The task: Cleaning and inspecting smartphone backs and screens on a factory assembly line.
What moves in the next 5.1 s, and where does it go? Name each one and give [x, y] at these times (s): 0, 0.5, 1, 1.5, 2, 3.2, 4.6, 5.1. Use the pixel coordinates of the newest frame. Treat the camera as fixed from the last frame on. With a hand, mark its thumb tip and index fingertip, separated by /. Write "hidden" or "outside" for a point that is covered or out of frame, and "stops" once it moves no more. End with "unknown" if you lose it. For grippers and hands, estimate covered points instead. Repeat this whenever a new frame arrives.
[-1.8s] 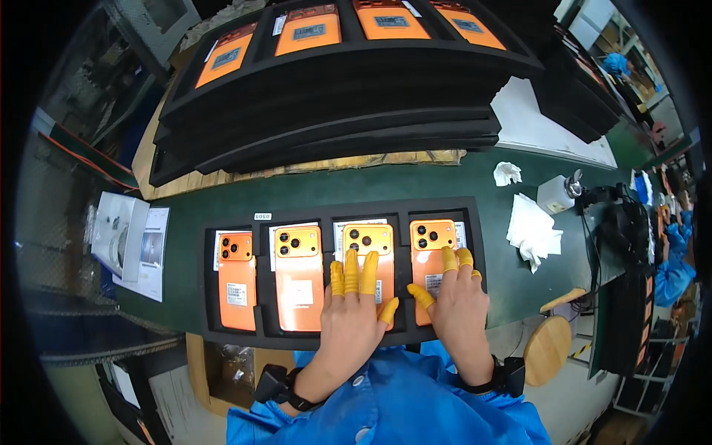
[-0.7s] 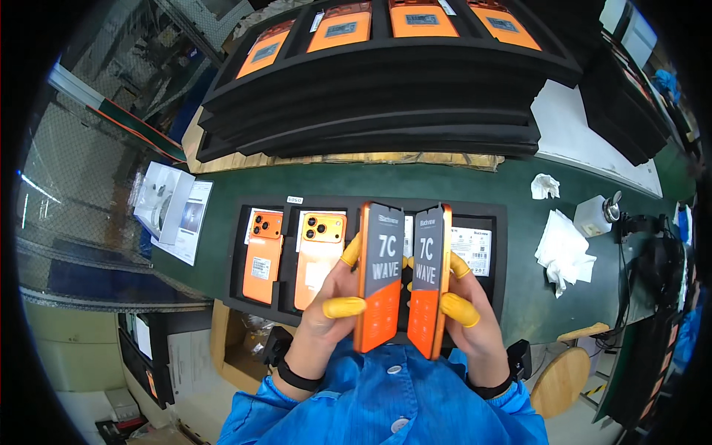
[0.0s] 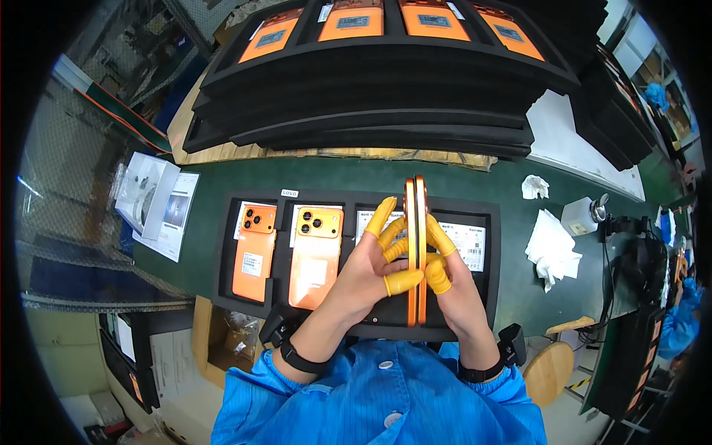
orange smartphone: [411, 250] [410, 242] [406, 235] [405, 298] [416, 315] [363, 278] [365, 269] [349, 284]
orange smartphone: [422, 250] [423, 241] [422, 236] [423, 301] [433, 324] [355, 251] [362, 251] [358, 264]
left hand: [423, 277]/[396, 201] [418, 263]/[388, 197] [426, 300]/[377, 190] [413, 329]/[411, 257] [412, 315]/[439, 324] [286, 243]/[348, 216] [302, 239]/[358, 226] [334, 264]/[357, 231]
right hand: [419, 264]/[429, 222] [390, 303]/[418, 214] [391, 309]/[409, 224] [392, 319]/[404, 239] [431, 282]/[421, 275] [378, 280]/[396, 238] [379, 270]/[393, 236] [396, 325]/[409, 257]

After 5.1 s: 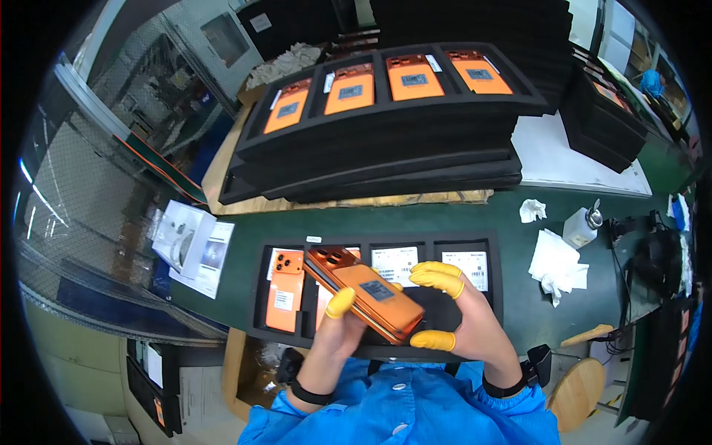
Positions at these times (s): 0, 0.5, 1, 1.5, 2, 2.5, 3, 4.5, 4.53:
orange smartphone: [358, 305] [372, 296] [377, 265] [400, 253] [423, 241] stops
orange smartphone: [365, 288] [383, 282] [442, 263] [460, 258] [483, 248] stops
orange smartphone: [285, 290] [285, 290] [285, 290] [285, 290] [285, 290] [285, 290] [269, 285] [352, 275] [352, 273]
orange smartphone: [326, 303] [326, 303] [326, 303] [326, 303] [326, 303] [326, 303] [361, 281] [353, 272] [354, 271]
black foam tray: [374, 297] [374, 297] [374, 297] [374, 297] [386, 295] [391, 286] stops
left hand: [348, 291]/[369, 266] [391, 311]/[385, 263] [391, 284]/[384, 240] [391, 252]/[387, 237] [333, 245]/[318, 219] [338, 299]/[303, 271] [279, 291]/[259, 261] [361, 270]/[346, 236] [357, 267]/[348, 235]
right hand: [401, 339]/[407, 281] [469, 281]/[480, 246] [458, 293]/[462, 258] [481, 283]/[490, 257] [511, 276]/[517, 257] [366, 299]/[372, 283] [360, 300]/[370, 255] [380, 283]/[378, 253] [381, 279]/[380, 250]

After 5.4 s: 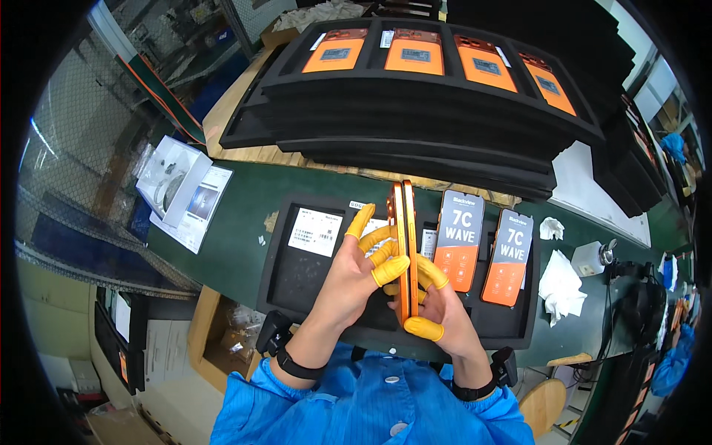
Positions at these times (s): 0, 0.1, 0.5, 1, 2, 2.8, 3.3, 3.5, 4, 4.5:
orange smartphone: [400, 253] [401, 255] [406, 260] [434, 303] [427, 315] [421, 334] [371, 285] [369, 287] [376, 282] [392, 292]
orange smartphone: [412, 253] [414, 255] [421, 258] [468, 311] [460, 323] [454, 339] [389, 267] [382, 270] [392, 271] [416, 274]
left hand: [404, 261]/[375, 210] [403, 265]/[375, 211] [416, 278]/[386, 214] [412, 343]/[422, 253] [416, 323]/[443, 330] [409, 345]/[432, 346] [302, 255]/[352, 234] [309, 253]/[357, 237] [310, 253]/[359, 242] [303, 254]/[359, 240]
right hand: [399, 328]/[412, 257] [401, 331]/[413, 259] [403, 341]/[416, 264] [402, 342]/[415, 254] [430, 289]/[421, 283] [418, 299]/[433, 253] [382, 298]/[408, 251] [377, 290]/[393, 256] [383, 281]/[398, 252] [386, 296]/[398, 255]

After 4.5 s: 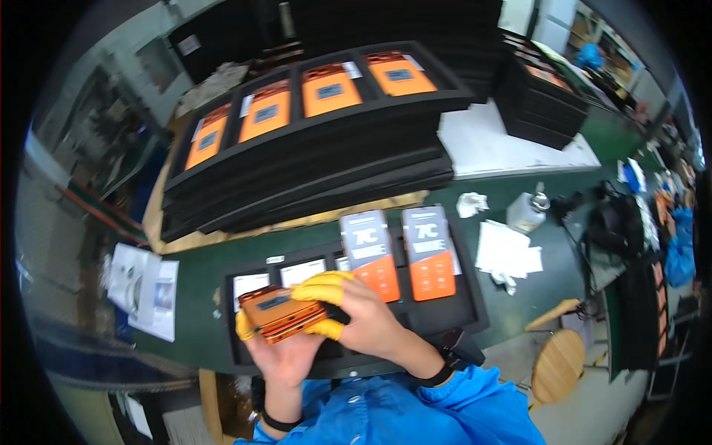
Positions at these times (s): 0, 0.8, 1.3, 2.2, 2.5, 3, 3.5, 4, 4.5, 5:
orange smartphone: [286, 325] [317, 302] [325, 317] [310, 320] [311, 325] [300, 304] [289, 306] [292, 308] [289, 309] [283, 313]
orange smartphone: [279, 307] [313, 289] [325, 298] [313, 303] [315, 306] [293, 288] [294, 288] [292, 288] [287, 293] [284, 297]
crumpled white wipe: [472, 204] [468, 200] [377, 308] [338, 332] [351, 332] [383, 274] [297, 321] [305, 321] [335, 296] [328, 301]
left hand: [239, 313]/[279, 287] [261, 292]/[304, 272] [282, 296]/[332, 275] [277, 305]/[321, 281] [275, 306]/[317, 280] [245, 299]/[281, 275] [252, 301]/[296, 273] [252, 303]/[289, 271] [247, 305]/[282, 275] [244, 309]/[281, 272]
right hand: [311, 327]/[304, 291] [473, 208]/[471, 194] [395, 327]/[372, 309] [345, 331]/[332, 320] [360, 333]/[342, 329] [389, 278]/[388, 263] [311, 330]/[300, 311] [316, 320]/[312, 312] [341, 305]/[334, 294] [331, 307]/[326, 293]

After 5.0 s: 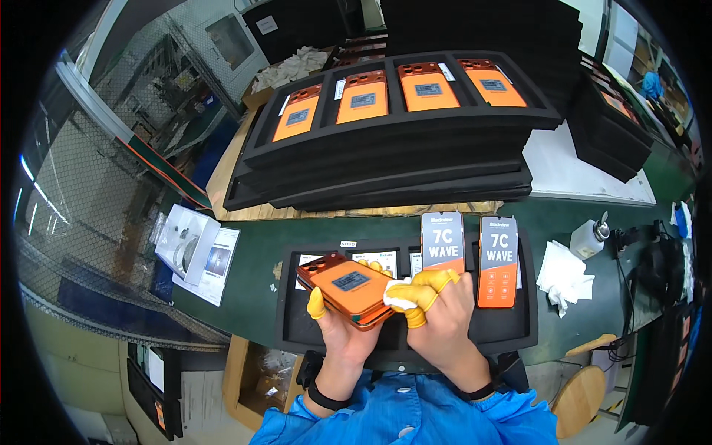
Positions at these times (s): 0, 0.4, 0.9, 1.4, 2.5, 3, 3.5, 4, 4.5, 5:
orange smartphone: [346, 300] [342, 289] [350, 294] [346, 294] [363, 302] [282, 301] [294, 270] [313, 263] [314, 267] [306, 270]
orange smartphone: [350, 285] [328, 276] [330, 281] [338, 280] [348, 294] [380, 265] [350, 261] [356, 256] [362, 269] [362, 269]
crumpled white wipe: [398, 295] [511, 242] [535, 219] stops
left hand: [308, 291]/[350, 261] [299, 279]/[336, 260] [305, 280]/[340, 265] [301, 283]/[340, 268] [392, 341]/[366, 285] [289, 308]/[296, 277] [289, 263]/[299, 256] [305, 259]/[307, 252] [296, 263]/[291, 253] [266, 302]/[250, 283]
right hand: [399, 302]/[399, 287] [523, 246]/[523, 233] [537, 246]/[543, 218] [541, 246]/[547, 227] [384, 355]/[386, 296] [409, 280]/[412, 252] [384, 285]/[387, 258] [361, 307]/[355, 280] [369, 305]/[360, 280] [509, 298]/[518, 275]

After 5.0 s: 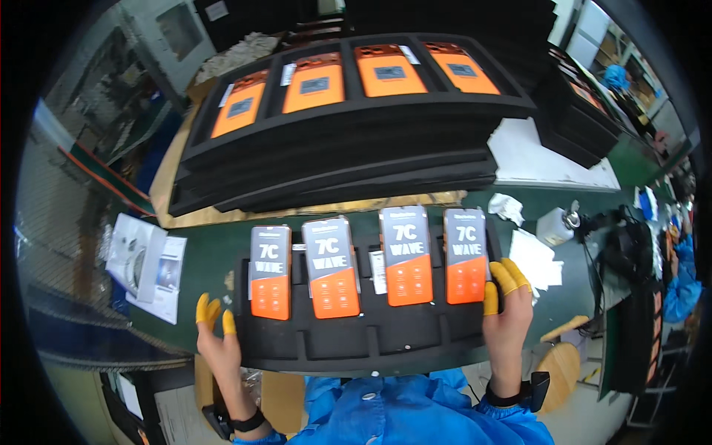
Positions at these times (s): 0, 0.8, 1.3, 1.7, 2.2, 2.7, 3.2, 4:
black foam tray: [368, 298] [345, 315] stops
crumpled white wipe: [506, 208] [506, 208] [506, 208] [506, 208] [506, 208] [506, 208] [496, 239] [595, 236]
left hand: [226, 314]/[207, 294] [314, 344]/[294, 311] [389, 342]/[400, 317] [378, 334]/[378, 306] [306, 306]/[291, 270] [359, 317]/[364, 307] [370, 323]/[369, 308] [418, 348]/[419, 326]
right hand: [485, 292]/[494, 269] [452, 343]/[475, 300] [453, 338]/[462, 306] [454, 341]/[466, 311] [459, 310]/[471, 283] [518, 214]/[523, 196] [503, 238]/[505, 226] [591, 240]/[597, 231]

